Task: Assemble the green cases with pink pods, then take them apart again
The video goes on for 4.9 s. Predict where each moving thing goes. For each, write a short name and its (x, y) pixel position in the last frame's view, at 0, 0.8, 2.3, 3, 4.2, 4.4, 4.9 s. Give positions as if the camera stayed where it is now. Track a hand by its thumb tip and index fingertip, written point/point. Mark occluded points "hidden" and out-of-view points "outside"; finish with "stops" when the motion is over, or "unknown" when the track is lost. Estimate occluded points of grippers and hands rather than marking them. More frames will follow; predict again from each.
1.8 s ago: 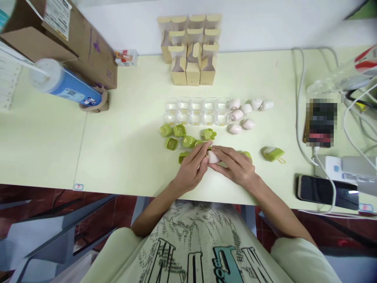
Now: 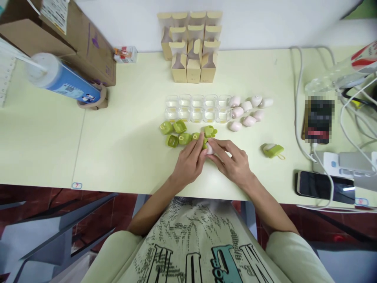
pink pod: (209, 149) (231, 154) (270, 123) stops
pink pod: (268, 147) (268, 147) (266, 147) (203, 156) (193, 149) (201, 153) (257, 129)
green case: (205, 144) (227, 148) (212, 147) hidden (211, 150) stops
green case: (273, 150) (273, 150) (271, 151) (210, 154) (228, 144) (224, 147) (224, 147)
left hand: (206, 151)/(208, 131) (232, 148)/(233, 144) (207, 159)/(219, 154) (206, 160)/(209, 151) (197, 156)/(193, 146) (209, 160)/(201, 147) (170, 122)/(166, 113)
right hand: (209, 153)/(207, 139) (232, 154)/(233, 143) (264, 153)/(267, 142) (203, 157)/(199, 145) (225, 147)/(227, 134) (219, 158)/(221, 142) (260, 137)/(259, 123)

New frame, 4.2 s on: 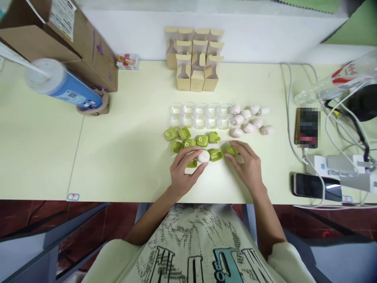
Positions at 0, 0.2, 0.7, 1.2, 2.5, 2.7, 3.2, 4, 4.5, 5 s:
pink pod: (203, 156) (211, 159) (257, 135) hidden hidden (255, 136) stops
green case: (171, 134) (171, 134) (171, 134) (171, 134) (171, 134) (171, 134) (171, 134) (169, 143) (170, 145) (171, 147)
green case: (189, 143) (189, 143) (189, 143) (189, 143) (188, 157) (190, 158) (193, 159) stops
green case: (202, 141) (202, 141) (202, 141) (202, 141) (202, 141) (202, 141) (196, 145) (203, 149) stops
green case: (214, 138) (214, 138) (214, 138) (214, 138) (218, 144) stops
green case: (200, 154) (200, 154) (200, 154) (200, 154) (200, 154) (200, 154) (200, 154) (204, 158) (213, 179) (217, 180)
left hand: (206, 163)/(203, 153) (218, 166)/(210, 154) (178, 130)/(173, 121) (172, 120)/(165, 104) (192, 162)/(199, 147) (190, 160)/(195, 147) (182, 168)/(187, 164) (173, 150)/(172, 142) (169, 144)/(172, 139) (175, 152)/(175, 138)
right hand: (229, 152)/(230, 140) (225, 164)/(228, 148) (259, 143)/(258, 129) (250, 138)/(243, 135) (227, 148)/(219, 146) (217, 141)/(205, 139) (205, 147)/(193, 143) (210, 161)/(203, 163) (217, 177)/(209, 170) (233, 153)/(228, 153)

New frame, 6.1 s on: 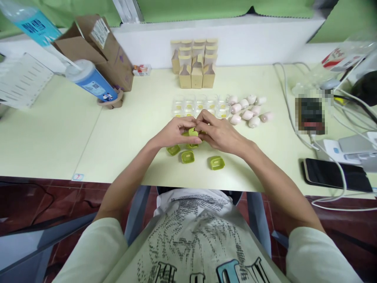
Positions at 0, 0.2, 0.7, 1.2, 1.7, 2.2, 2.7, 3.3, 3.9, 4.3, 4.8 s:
green case: (193, 134) (174, 127) (171, 130) (169, 133) (166, 136) stops
green case: (183, 129) (183, 129) (183, 130) (192, 137) (204, 137) (176, 121) (178, 130) stops
green case: (173, 149) (173, 149) (173, 149) (173, 149) (173, 149) (173, 149) (174, 150) (205, 150) (193, 147) (202, 151) (202, 151)
small yellow loop: hidden (231, 127) (234, 132) (244, 143) hidden hidden hidden hidden hidden hidden hidden
left hand: (202, 143)/(200, 136) (185, 138)/(187, 124) (183, 134)/(189, 124) (198, 149)/(200, 127) (207, 147)/(214, 127) (181, 125)/(178, 117) (174, 156)/(182, 145) (201, 157)/(213, 147) (195, 159)/(200, 148) (198, 157)/(207, 150) (202, 157)/(208, 152)
right hand: (199, 131)/(196, 133) (223, 131)/(223, 133) (234, 133)/(232, 135) (197, 134)/(191, 136) (208, 136)/(207, 138) (252, 137)/(250, 139) (209, 150)/(204, 152) (199, 152)/(201, 156) (192, 151)/(192, 153) (197, 153)/(198, 156) (200, 154)/(200, 155)

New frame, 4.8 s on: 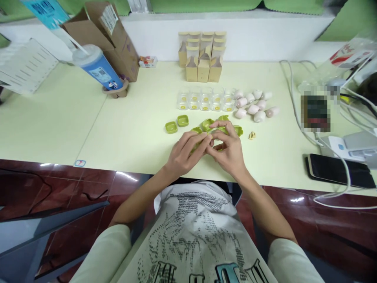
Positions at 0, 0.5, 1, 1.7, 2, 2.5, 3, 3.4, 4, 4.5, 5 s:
green case: (209, 139) (211, 140) (178, 139) stops
green case: (196, 130) (196, 130) (196, 130) (196, 130) (196, 130) (196, 130) (196, 130) (203, 133) (213, 134) (214, 132) (195, 130)
green case: (193, 147) (193, 147) (193, 147) (198, 149) (206, 146) (192, 135) (196, 153) stops
left hand: (207, 146)/(216, 137) (210, 148)/(217, 136) (182, 142)/(182, 134) (197, 150)/(205, 141) (205, 149)/(213, 138) (196, 144)/(199, 131) (196, 148)/(197, 142) (199, 135)/(210, 127) (207, 142)/(221, 134) (206, 140)/(219, 132) (191, 136)/(195, 124)
right hand: (206, 143)/(206, 144) (207, 144)/(209, 147) (260, 125)/(261, 127) (205, 145)/(201, 150) (212, 143)/(206, 146) (220, 141)/(219, 141) (250, 126)/(249, 129) (210, 136)/(206, 134) (212, 136)/(212, 142) (212, 136)/(212, 142) (254, 126)/(254, 129)

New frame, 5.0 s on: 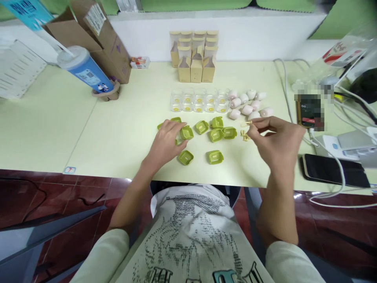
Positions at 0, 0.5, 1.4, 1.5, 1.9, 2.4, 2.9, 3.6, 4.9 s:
green case: (201, 127) (201, 127) (201, 127) (201, 127) (201, 125) (207, 143) (194, 133) hidden hidden
green case: (215, 157) (218, 158) (200, 144) (199, 141) (206, 153) stops
green case: (216, 135) (216, 135) (216, 135) (216, 135) (216, 135) (216, 135) (216, 135) (214, 130) (206, 144)
left hand: (183, 138)/(187, 126) (211, 164)/(219, 151) (202, 151)/(204, 144) (199, 141)/(203, 135) (201, 131)/(208, 121) (207, 156)/(214, 132) (196, 141)/(201, 129) (211, 134)/(225, 122) (214, 156)/(215, 133)
right hand: (246, 127)/(246, 131) (224, 153)/(223, 154) (255, 132)/(252, 135) (253, 133)/(248, 136) (223, 130)/(217, 132) (208, 139)/(206, 136) (245, 129)/(243, 131) (222, 132)/(213, 137) (212, 139)/(204, 141)

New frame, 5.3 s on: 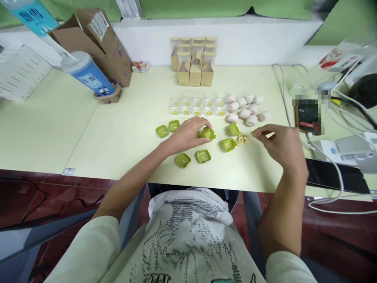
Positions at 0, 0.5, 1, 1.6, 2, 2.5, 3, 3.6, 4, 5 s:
green case: (232, 130) (217, 129) (215, 135) (211, 138) (205, 128) (215, 126) stops
green case: (228, 145) (228, 145) (228, 145) (228, 145) (228, 145) (227, 144) (229, 135) (220, 142) (215, 139) (215, 139)
left hand: (208, 140)/(208, 132) (221, 142)/(224, 117) (214, 140)/(225, 128) (211, 140)/(220, 133) (209, 135)/(212, 122) (216, 131)/(215, 128) (233, 149)/(241, 124) (219, 151)/(226, 138) (169, 128)/(171, 123) (173, 131)/(171, 128)
right hand: (253, 130)/(252, 134) (223, 134)/(219, 135) (217, 132)/(213, 133) (216, 136)/(209, 133) (233, 132)/(232, 131) (235, 143)/(228, 145) (231, 135)/(229, 135) (256, 132)/(252, 134) (236, 129)/(237, 135) (178, 139)/(180, 141)

